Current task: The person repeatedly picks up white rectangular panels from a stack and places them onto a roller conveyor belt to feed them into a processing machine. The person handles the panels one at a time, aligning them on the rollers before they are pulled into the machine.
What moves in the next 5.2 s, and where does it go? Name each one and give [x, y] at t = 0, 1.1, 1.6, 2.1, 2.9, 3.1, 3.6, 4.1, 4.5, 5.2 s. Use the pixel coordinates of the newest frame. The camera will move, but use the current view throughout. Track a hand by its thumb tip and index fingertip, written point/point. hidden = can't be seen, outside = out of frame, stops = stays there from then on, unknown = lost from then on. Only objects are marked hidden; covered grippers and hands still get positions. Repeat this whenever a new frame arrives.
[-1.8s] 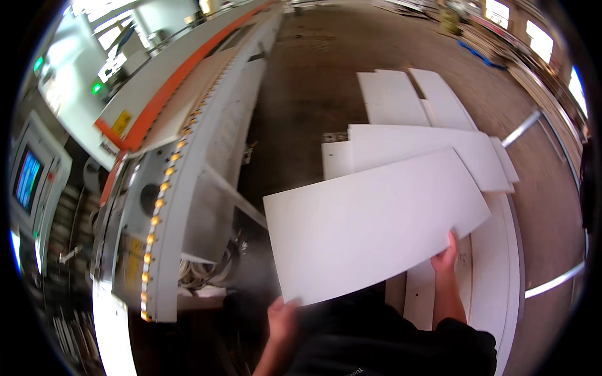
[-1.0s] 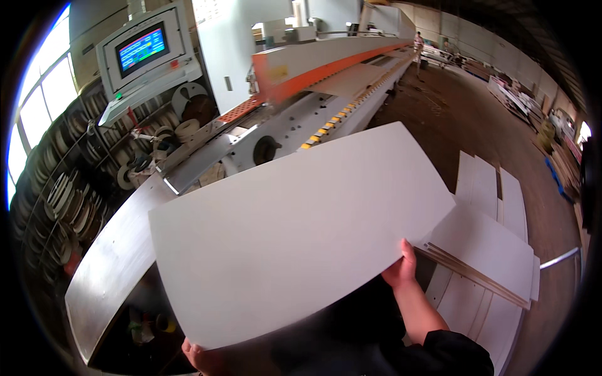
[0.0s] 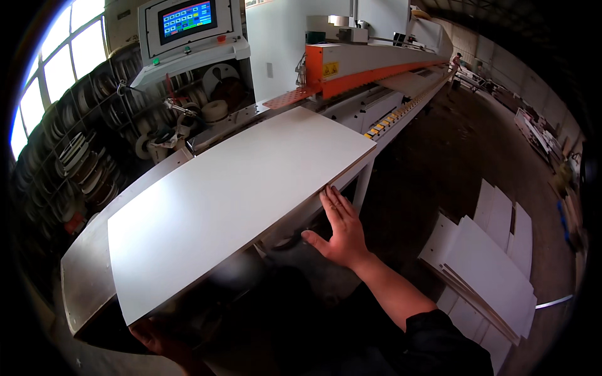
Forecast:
wide white panel: [240, 197] [247, 182] [272, 159] [351, 114] [351, 114] [351, 114] [351, 114] [351, 114] hidden hidden
wide white panel: [491, 273] [491, 273] [491, 273] [491, 273] [491, 273] [491, 273] [491, 273] [500, 279] [502, 281] [488, 287]
left hand: [140, 320]/[132, 310] [153, 296]/[146, 288] [203, 258]/[192, 248] [264, 257]/[264, 250] [298, 274]/[297, 274] [301, 280]/[299, 279] [303, 290]/[301, 288] [309, 295]/[304, 288] [357, 292]/[356, 289] [392, 297]/[403, 285]
right hand: [306, 230]/[325, 193] [312, 191]/[333, 159] [330, 187]/[343, 160] [320, 217]/[328, 186] [319, 224]/[329, 197] [339, 229]/[344, 214] [426, 267]/[421, 270] [452, 269]/[442, 277] [449, 275]/[439, 275] [406, 291]/[392, 294]

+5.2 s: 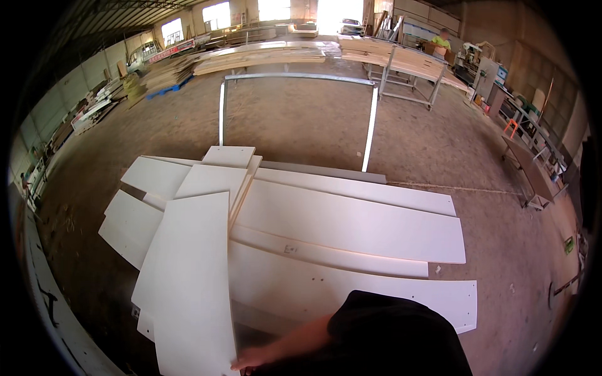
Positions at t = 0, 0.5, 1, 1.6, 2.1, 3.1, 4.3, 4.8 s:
wide white panel: [188, 287] [203, 322] outside hidden hidden hidden hidden hidden
wide white panel: [205, 183] [205, 183] [205, 183] [205, 183] [205, 183] [205, 183] [174, 284] [167, 296]
left hand: outside/[226, 372] outside/[231, 375] outside unknown
right hand: [231, 367]/[240, 372] [240, 308]/[233, 316] [240, 285]/[237, 290] outside unknown

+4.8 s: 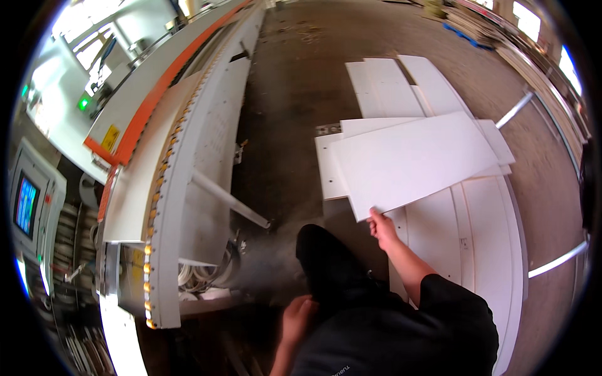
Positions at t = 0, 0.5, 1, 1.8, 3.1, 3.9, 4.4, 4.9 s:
wide white panel: [414, 162] [399, 183] [382, 203] [213, 262] [137, 324] [132, 295] [125, 274] [160, 104]
left hand: [309, 301]/[311, 297] [353, 256]/[353, 257] [318, 282]/[320, 274] outside outside outside [164, 370]/[157, 371] [166, 347]/[162, 340]
right hand: [372, 210]/[370, 221] [376, 249]/[371, 255] [431, 215]/[419, 211] [315, 199]/[291, 201] [175, 316]/[157, 282] [157, 292]/[149, 246] [185, 232]/[179, 215] [341, 201]/[338, 207]

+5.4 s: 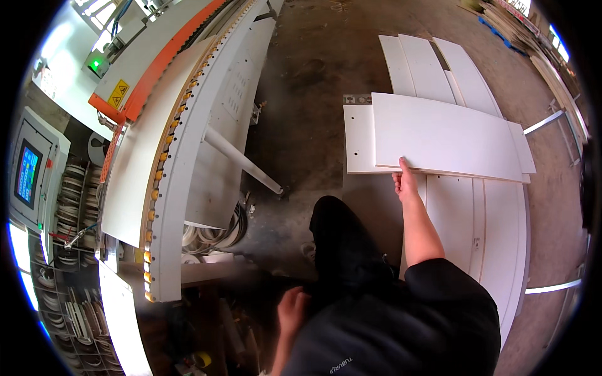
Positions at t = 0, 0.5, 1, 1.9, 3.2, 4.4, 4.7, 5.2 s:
wide white panel: [450, 138] [435, 159] [432, 167] [350, 211] [106, 329] [130, 247] [118, 245] [170, 58]
left hand: [300, 293]/[300, 288] [335, 265]/[335, 255] [353, 233]/[349, 224] [270, 310]/[275, 291] outside [170, 367]/[161, 364] [162, 343]/[150, 342] [154, 312]/[146, 302]
right hand: [401, 157]/[396, 174] [395, 202]/[389, 214] [394, 209]/[384, 216] [440, 215]/[428, 205] [189, 274]/[175, 236] [159, 245]/[155, 193] [199, 198]/[195, 179] [378, 166]/[373, 176]

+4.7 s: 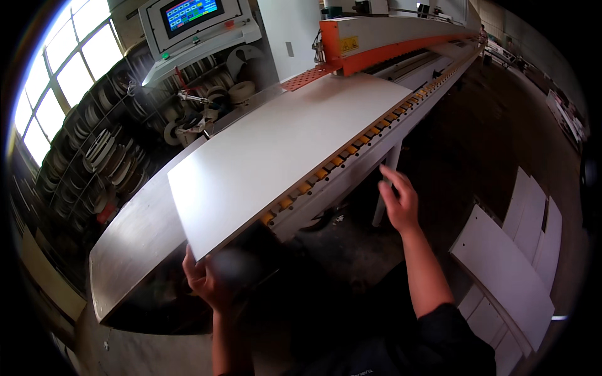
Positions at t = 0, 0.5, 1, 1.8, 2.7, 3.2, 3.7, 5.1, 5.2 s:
wide white panel: [282, 149] [439, 75] [439, 75] [439, 75] [439, 75] [439, 75] [439, 75] hidden hidden
long white panel with corner holes: [508, 273] [508, 273] [517, 282] [512, 302] [437, 291] [357, 247] [251, 225] [227, 180] [230, 177]
left hand: [207, 255]/[192, 243] [241, 228]/[238, 212] [348, 305]/[349, 299] [396, 289]/[398, 290] [255, 310]/[279, 293] [174, 313]/[182, 292] [166, 304]/[180, 279] [167, 266]/[182, 271] [167, 263]/[181, 268]
right hand: [381, 185]/[385, 168] [465, 265]/[453, 270] [460, 276]/[454, 278] [434, 307]/[430, 296] [491, 338]/[492, 322] [476, 253]/[466, 238] [310, 295]/[303, 281] [290, 200]/[315, 156] [290, 198]/[316, 154]

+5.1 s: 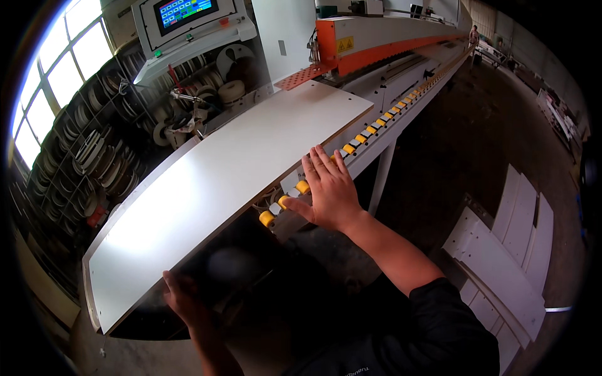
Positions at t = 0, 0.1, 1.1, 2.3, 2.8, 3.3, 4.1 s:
long white panel with corner holes: [221, 183] [223, 181] [386, 85] stops
narrow white panel with holes: [503, 273] [503, 273] [503, 273] [503, 273] [508, 289] [504, 299] [449, 299]
left hand: [162, 273]/[178, 278] [162, 271]/[177, 275] [227, 230]/[239, 230] [267, 273]/[275, 285] [346, 321]/[346, 319] [392, 309]/[392, 305] [330, 297]/[340, 287]
right hand: [286, 202]/[309, 157] [287, 200]/[310, 155] [360, 178]/[362, 155] [456, 265]/[448, 267] [467, 279]/[458, 281] [457, 300]/[454, 296] [491, 327]/[489, 317]

